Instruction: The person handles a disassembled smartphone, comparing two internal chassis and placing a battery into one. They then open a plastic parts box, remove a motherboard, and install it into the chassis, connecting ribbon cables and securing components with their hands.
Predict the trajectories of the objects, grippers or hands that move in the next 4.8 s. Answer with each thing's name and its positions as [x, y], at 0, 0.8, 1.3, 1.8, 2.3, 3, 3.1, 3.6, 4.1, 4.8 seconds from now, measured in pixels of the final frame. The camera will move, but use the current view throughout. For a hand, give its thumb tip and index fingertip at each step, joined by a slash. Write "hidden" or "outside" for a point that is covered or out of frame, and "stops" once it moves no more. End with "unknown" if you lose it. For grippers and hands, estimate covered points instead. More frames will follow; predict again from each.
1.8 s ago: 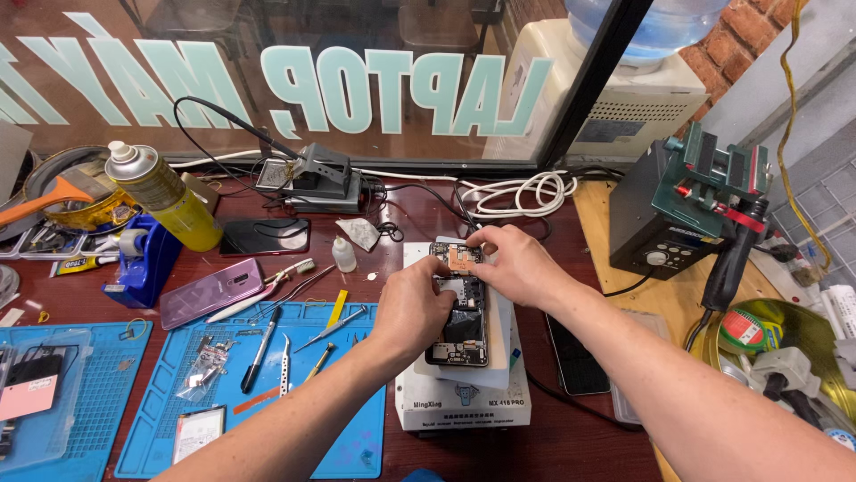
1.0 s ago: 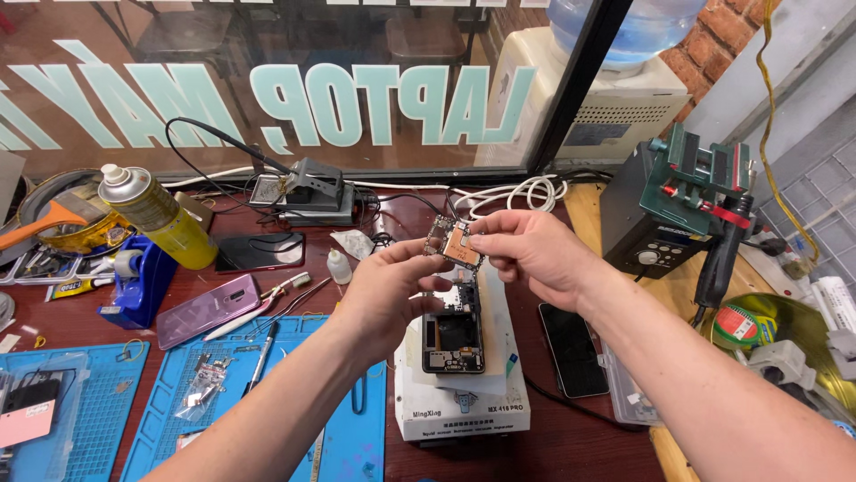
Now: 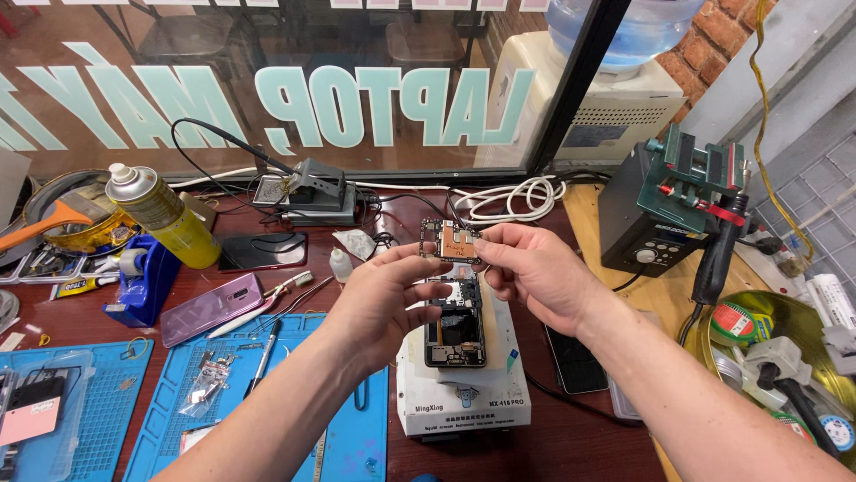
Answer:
phone motherboard with copper shield: [451, 240] [443, 253] [444, 251] [449, 231] [448, 235] [453, 234] [453, 235] [450, 239] [436, 254] [446, 260]
left hand: [433, 261]/[436, 251] [431, 263]/[435, 244] [425, 271]/[413, 208] [432, 240]/[445, 245] [430, 244]/[444, 244] [416, 244]/[435, 232] [416, 244]/[435, 233] [415, 249]/[434, 236] [379, 214]/[445, 235] [417, 244]/[456, 248]
right hand: [482, 244]/[476, 249] [477, 256]/[464, 239] [480, 251]/[470, 237] [485, 237]/[474, 232] [483, 239]/[472, 236] [486, 235]/[477, 235] [485, 237]/[476, 236] [480, 239]/[477, 241] [461, 244]/[460, 226] [474, 243]/[469, 243]

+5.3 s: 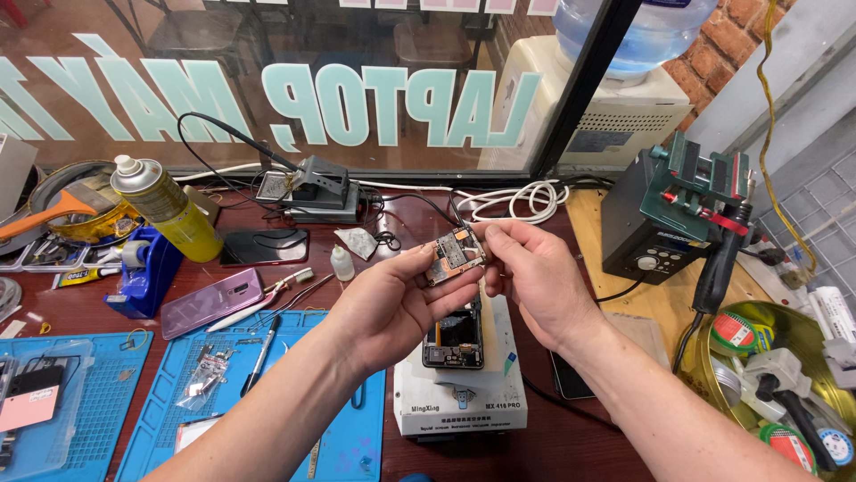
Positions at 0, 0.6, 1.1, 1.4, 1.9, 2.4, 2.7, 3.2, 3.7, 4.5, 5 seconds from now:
phone motherboard with copper shield: [453, 256] [450, 256] [447, 260] [442, 268] [434, 282] [448, 269] [450, 274] [445, 294] [376, 301] [177, 357] [183, 356]
left hand: [425, 244]/[461, 243] [422, 246]/[456, 240] [422, 248]/[453, 246] [391, 227]/[444, 250] [377, 221]/[460, 263] [441, 287]/[452, 273] [433, 264]/[447, 269] [427, 282]/[436, 287] [363, 284]/[376, 300] [170, 363]/[170, 361] [177, 368]/[169, 363]
right hand: [493, 231]/[469, 235] [481, 239]/[466, 235] [471, 249]/[460, 241] [440, 280]/[436, 260] [452, 268]/[450, 260] [469, 257]/[468, 258] [465, 260]/[461, 262] [461, 277]/[454, 281] [380, 295]/[380, 289] [360, 295]/[355, 289] [372, 300]/[367, 296]

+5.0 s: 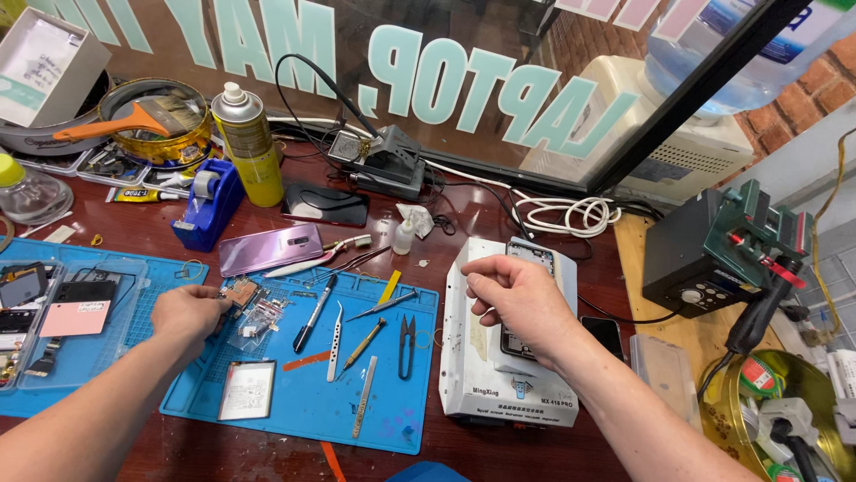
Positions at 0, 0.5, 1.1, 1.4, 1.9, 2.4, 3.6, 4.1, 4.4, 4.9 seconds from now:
open flip phone chassis with battery: [16, 321] [16, 321] [16, 321] [16, 321] [16, 321] [16, 321] [47, 322] outside outside [81, 235]
dark gray charging coil with ribbon cable: [20, 287] [20, 287] [20, 287] [20, 287] [20, 287] [20, 287] [20, 287] [17, 261] [43, 265] [170, 239]
pink and black phone cover: [79, 308] [79, 308] [79, 308] [79, 308] [73, 292] [86, 277] [107, 287] [98, 298] stops
left hand: [229, 304]/[220, 298] [315, 284]/[310, 277] [311, 290]/[315, 300] [185, 301]/[189, 307] [78, 318]/[39, 279] [29, 285]/[39, 296] [36, 312]/[37, 316] outside outside outside/[43, 218]
right hand: [470, 279]/[459, 274] [487, 289]/[477, 281] [322, 285]/[312, 287] [223, 303]/[228, 308] [101, 307]/[110, 310] [105, 269]/[111, 290] [96, 308]/[117, 297] [13, 262]/[50, 230] [24, 244]/[51, 238] [179, 217]/[174, 225]

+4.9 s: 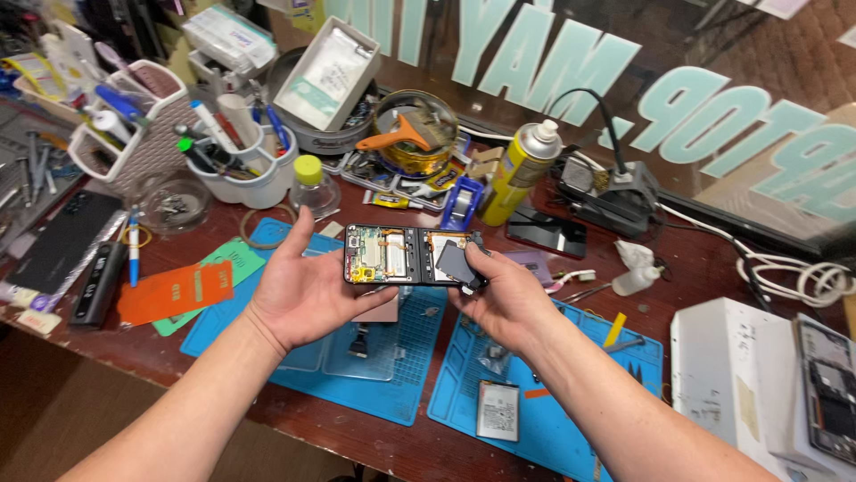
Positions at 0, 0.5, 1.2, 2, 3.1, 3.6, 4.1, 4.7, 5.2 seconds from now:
open phone chassis with empty battery bay: [829, 386] [829, 386] [829, 386] [849, 414] [828, 402] [825, 405] [646, 327] [472, 262] [489, 269]
open flip phone chassis with battery: [412, 256] [593, 266] [741, 322] outside outside outside outside outside [853, 410]
dark gray charging coil with ribbon cable: [457, 262] [624, 313] outside outside outside outside outside outside outside
left hand: [302, 202]/[388, 236] [572, 267]/[579, 246] [740, 291]/[742, 288] [809, 414]/[777, 392] [792, 399]/[777, 394] [780, 396]/[777, 395] [614, 331]/[611, 325] [451, 248]/[459, 242] [477, 246]/[482, 241]
right hand: [476, 245]/[462, 250] [649, 297]/[629, 291] outside outside outside outside outside outside outside

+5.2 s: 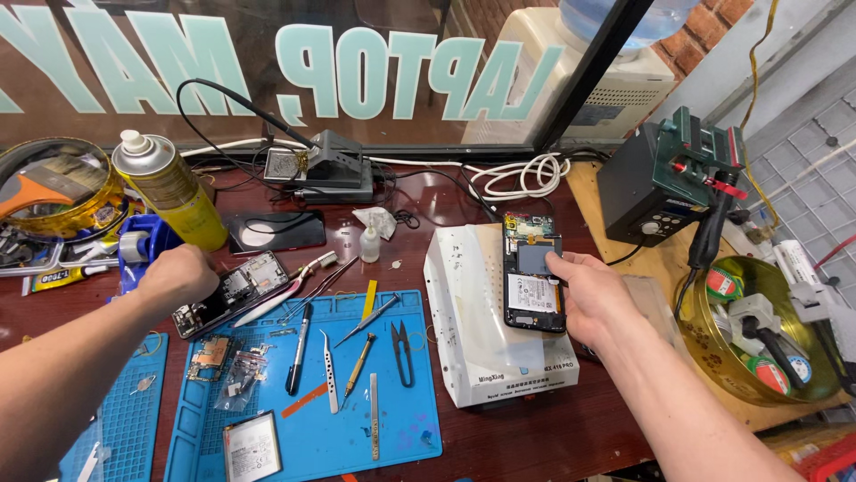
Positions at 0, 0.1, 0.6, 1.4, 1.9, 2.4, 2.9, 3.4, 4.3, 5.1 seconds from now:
open flip phone chassis with battery: [532, 272] [534, 271] [550, 269] [589, 257] [539, 272] [531, 277] [520, 281] [532, 279] stops
dark gray charging coil with ribbon cable: [535, 257] [536, 255] [551, 252] [591, 242] [537, 254] [538, 258] [561, 254] [530, 269] [531, 296] [533, 298]
left hand: [208, 278]/[221, 268] [231, 263]/[234, 252] [518, 285]/[465, 248] [507, 279]/[484, 281] [492, 271]/[466, 259] [507, 271]/[506, 261] [502, 280]/[485, 263] [530, 256]/[517, 259] [527, 284]/[521, 284] [524, 287]/[519, 294]
right hand: [555, 252]/[552, 255] [553, 249]/[550, 251] [570, 246]/[565, 247] [610, 236]/[602, 237] [552, 245]/[546, 249] [550, 252]/[547, 255] [579, 257]/[576, 253] [547, 264]/[541, 265] [544, 282]/[542, 273] [543, 277]/[539, 282]

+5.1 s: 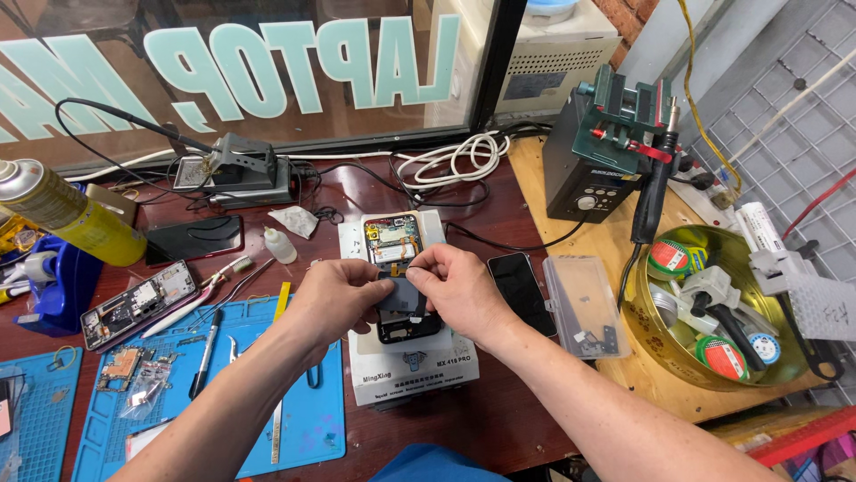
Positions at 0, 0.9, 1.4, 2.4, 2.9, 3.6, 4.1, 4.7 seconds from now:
clear plastic box with small black parts: [586, 307] [556, 250] [398, 194] [160, 257] [122, 272] [160, 260] [221, 247] [170, 275]
left hand: [390, 284]/[392, 292] [393, 270]/[379, 271] [364, 185]/[408, 182] [130, 254]/[199, 237] [65, 268]/[127, 263] [122, 248]/[167, 241] [176, 231]/[226, 229] [124, 274]/[163, 268]
right hand: [410, 273]/[413, 278] [531, 272]/[584, 220] [385, 241]/[436, 142] [175, 318]/[203, 198] [231, 204]/[211, 247] [481, 155]/[517, 152] [372, 152]/[395, 125] [204, 236]/[200, 232]

